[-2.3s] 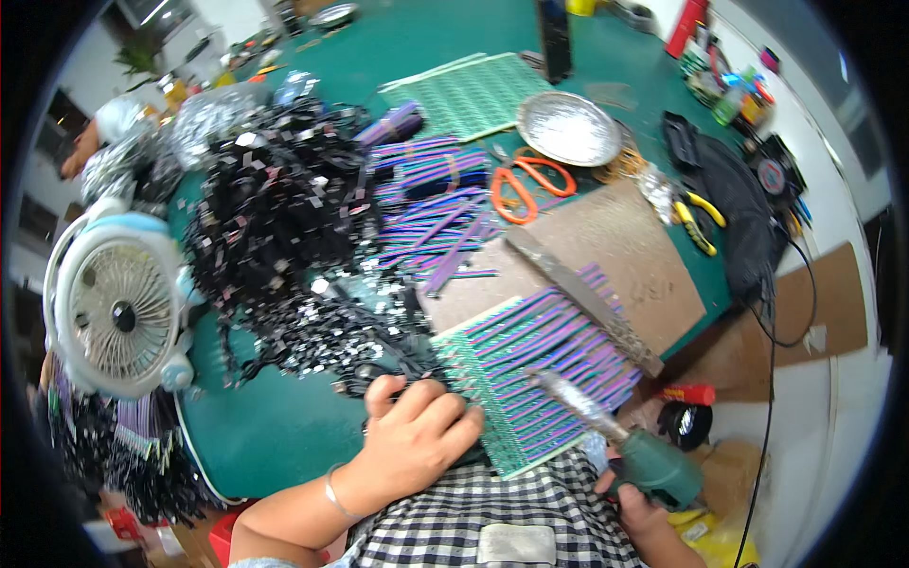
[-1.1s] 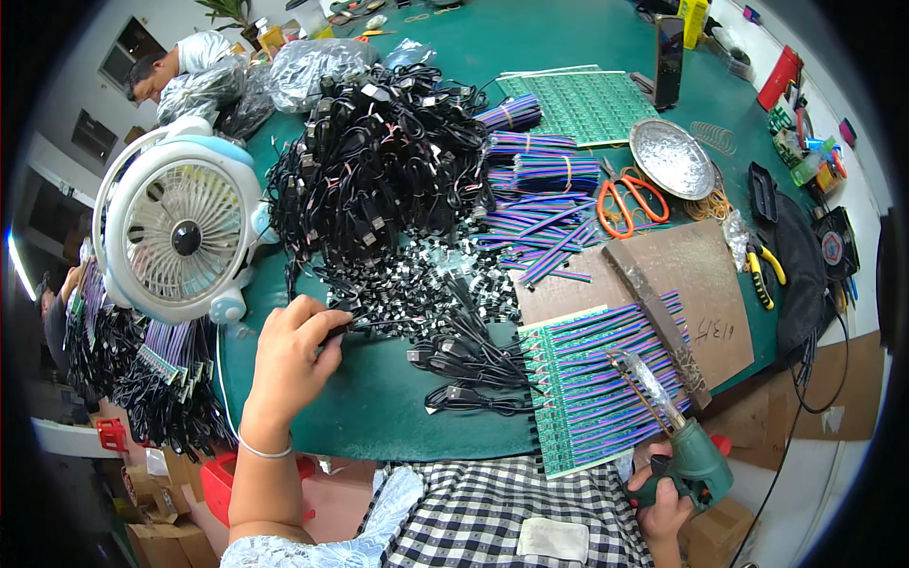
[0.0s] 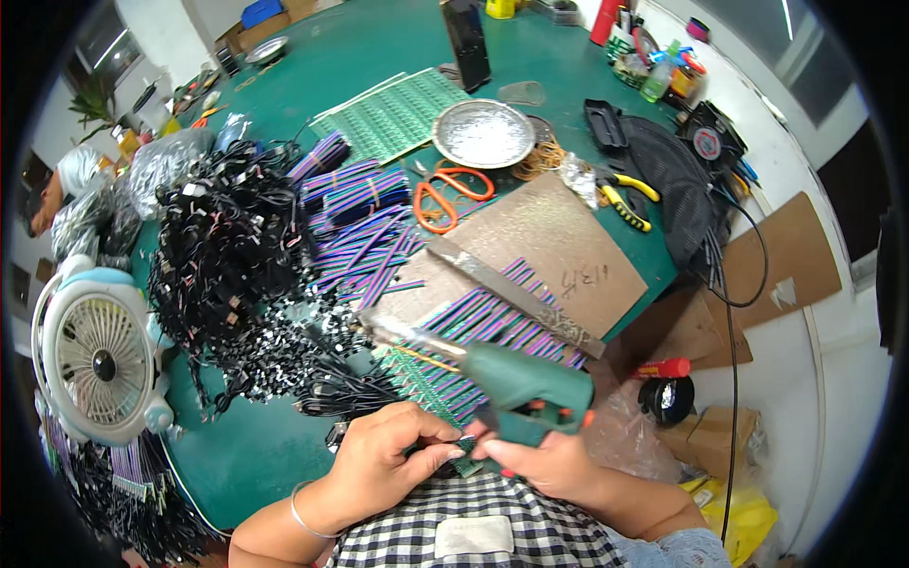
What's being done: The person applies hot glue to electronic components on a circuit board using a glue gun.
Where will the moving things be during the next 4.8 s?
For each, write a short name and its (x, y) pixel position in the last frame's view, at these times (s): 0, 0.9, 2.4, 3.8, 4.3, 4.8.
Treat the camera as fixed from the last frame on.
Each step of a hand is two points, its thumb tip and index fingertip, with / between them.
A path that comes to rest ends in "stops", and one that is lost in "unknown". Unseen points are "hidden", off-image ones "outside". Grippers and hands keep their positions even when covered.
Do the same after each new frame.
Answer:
green soldering gun: (511, 383) (599, 391) (609, 466) (627, 436) (625, 417) (624, 414)
bundled black USB cable: (391, 447) (365, 429) (372, 428) (377, 428) (357, 424) (357, 424)
left hand: (457, 456)/(449, 438) (410, 441)/(422, 423) (418, 432)/(430, 423) (427, 441)/(437, 430) (333, 379)/(349, 350) (358, 396)/(354, 382)
right hand: (486, 444)/(478, 417) (548, 441)/(538, 430) (581, 500)/(579, 470) (616, 470)/(595, 436) (607, 453)/(598, 407) (608, 444)/(597, 406)

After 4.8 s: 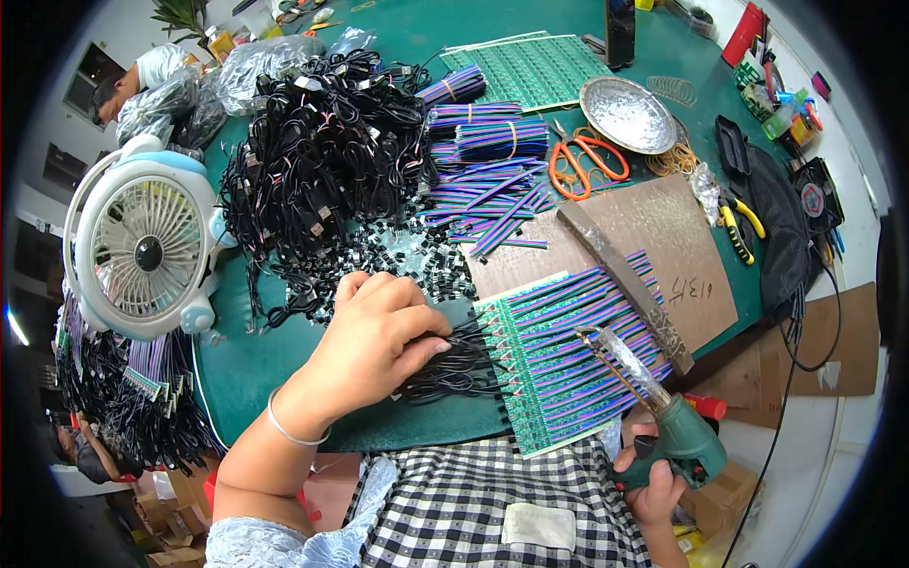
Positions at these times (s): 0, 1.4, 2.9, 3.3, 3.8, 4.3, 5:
green soldering gun: (682, 436) (680, 425) (609, 364) (581, 381) (670, 476) (630, 488) (642, 487)
bundled black USB cable: (433, 338) (413, 348) (492, 420) (484, 424) (450, 406) stops
left hand: (437, 346)/(437, 330) (410, 362)/(421, 337) (531, 434)/(553, 423) (519, 447)/(544, 428) (491, 420)/(507, 406) stops
right hand: (660, 462)/(658, 420) (658, 454)/(663, 409) (568, 435)/(563, 405) (552, 428)/(568, 405) (637, 500)/(628, 471) (592, 513)/(600, 488) (602, 510)/(613, 484)

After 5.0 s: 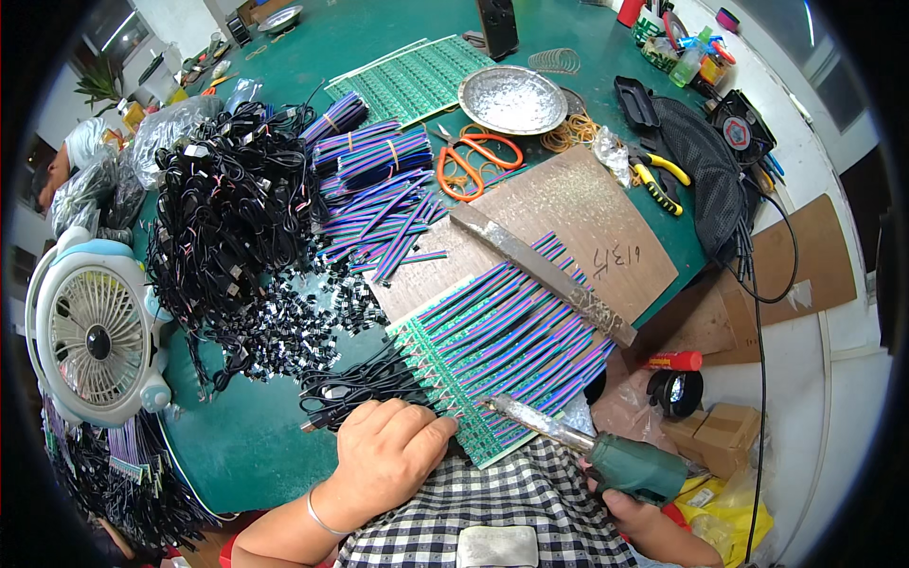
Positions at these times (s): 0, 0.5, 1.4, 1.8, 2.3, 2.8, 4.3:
green soldering gun: (625, 464) (615, 469) (656, 443) (638, 461) (612, 473) (648, 442) (660, 385)
left hand: (443, 441)/(449, 423) (443, 434)/(449, 425) (453, 439)/(461, 424) (436, 443)/(456, 422) (443, 445)/(454, 426) (447, 449)/(462, 424) (295, 270)/(300, 249)
right hand: (589, 497)/(593, 469) (586, 502)/(586, 479) (632, 480)/(619, 440) (600, 496)/(596, 477) (589, 502)/(588, 473) (620, 474)/(608, 437) (646, 425)/(613, 394)

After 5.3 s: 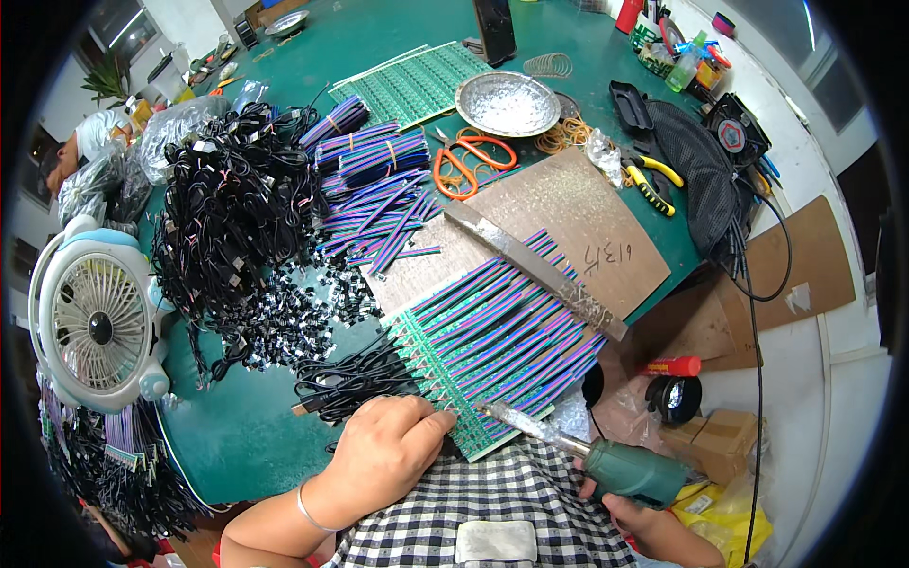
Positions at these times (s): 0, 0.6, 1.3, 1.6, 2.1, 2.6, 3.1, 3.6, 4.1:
green soldering gun: (622, 469) (603, 466) (633, 444) (637, 439) (641, 429) (646, 412) (553, 403) (536, 400) (542, 382)
bundled black USB cable: (391, 429) (395, 427) (396, 427) (394, 427) (396, 428) (394, 433) (417, 455) (426, 456) (424, 460)
left hand: (438, 432)/(451, 420) (440, 419)/(438, 411) (445, 416)/(437, 412) (444, 418)/(438, 412) (445, 419)/(437, 413) (429, 430)/(428, 417) (483, 464)/(469, 445) (489, 456)/(476, 442) (467, 467)/(479, 455)
right hand: (590, 501)/(587, 466) (577, 496)/(576, 470) (608, 478)/(595, 440) (610, 477)/(608, 423) (617, 465)/(600, 424) (615, 455)/(596, 432) (508, 454)/(502, 422) (496, 448)/(496, 426) (499, 444)/(497, 427)

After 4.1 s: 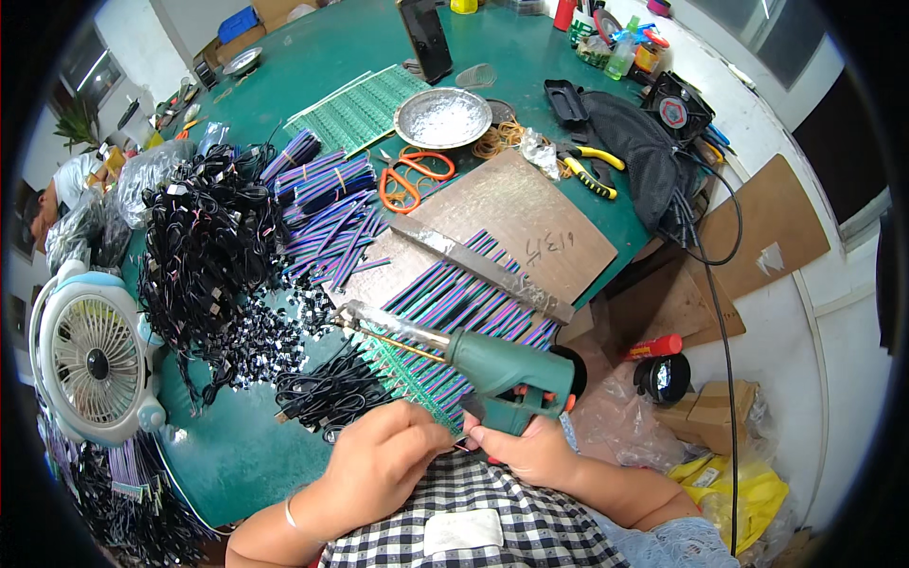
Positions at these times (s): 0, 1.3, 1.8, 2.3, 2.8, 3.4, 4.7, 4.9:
green soldering gun: (500, 371) (580, 458) (602, 452) (593, 457) (580, 465) (599, 452) (604, 393) (602, 391)
bundled black USB cable: (391, 449) (365, 431) (366, 431) (368, 435) (371, 433) (375, 432) (366, 433) (366, 433)
bundled black USB cable: hidden hidden hidden hidden hidden hidden (236, 311) (242, 331)
left hand: (436, 456)/(444, 442) (405, 433)/(416, 411) (405, 434)/(416, 412) (409, 437)/(420, 421) unknown
right hand: (467, 433)/(463, 418) (554, 489)/(551, 463) (569, 481)/(569, 456) (566, 493)/(561, 461) (556, 499)/(562, 449) (565, 475)/(561, 455) (580, 430)/(574, 395) (577, 430)/(575, 389)

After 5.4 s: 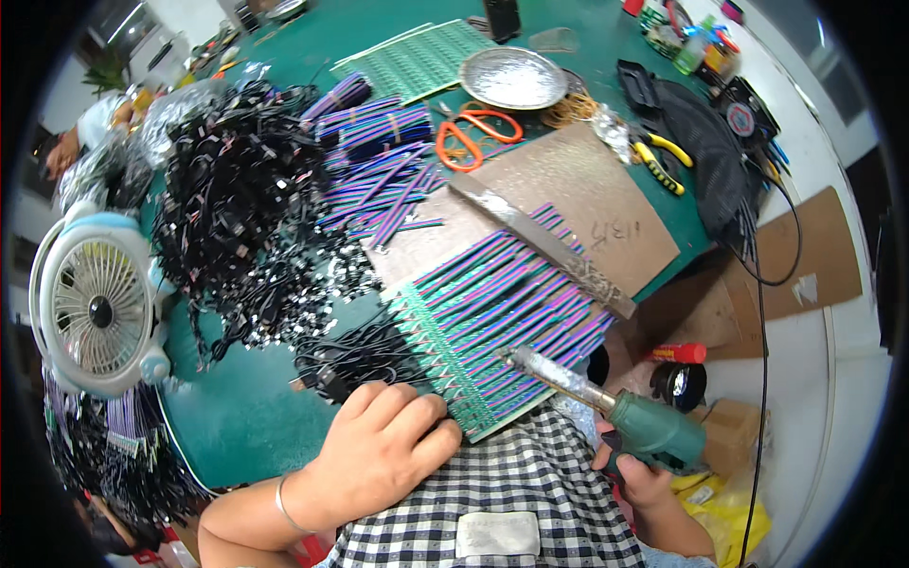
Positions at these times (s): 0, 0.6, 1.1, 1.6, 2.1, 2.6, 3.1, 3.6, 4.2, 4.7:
green soldering gun: (646, 427) (627, 461) (619, 462) (636, 446) (562, 379) (561, 365) (553, 352) (647, 437) (618, 467) (614, 467)
bundled black USB cable: (391, 416) (392, 407) (392, 405) (392, 409) (439, 417) (443, 417) (440, 419) (399, 411) stops
left hand: (440, 444)/(456, 428) (443, 430)/(461, 412) (442, 422)/(459, 406) (439, 419)/(458, 403) (484, 417)/(486, 411) (485, 419)/(487, 412) (488, 431)/(484, 416) (449, 427)/(466, 406) (445, 425)/(460, 407) (444, 423)/(458, 404)
right hand: (617, 461)/(617, 412) (593, 491)/(599, 462) (592, 489)/(594, 464) (606, 476)/(606, 447) (499, 428)/(511, 391) (512, 408)/(517, 391) (511, 408)/(510, 393) (613, 466)/(599, 431) (585, 494)/(585, 468) (590, 487)/(586, 472)

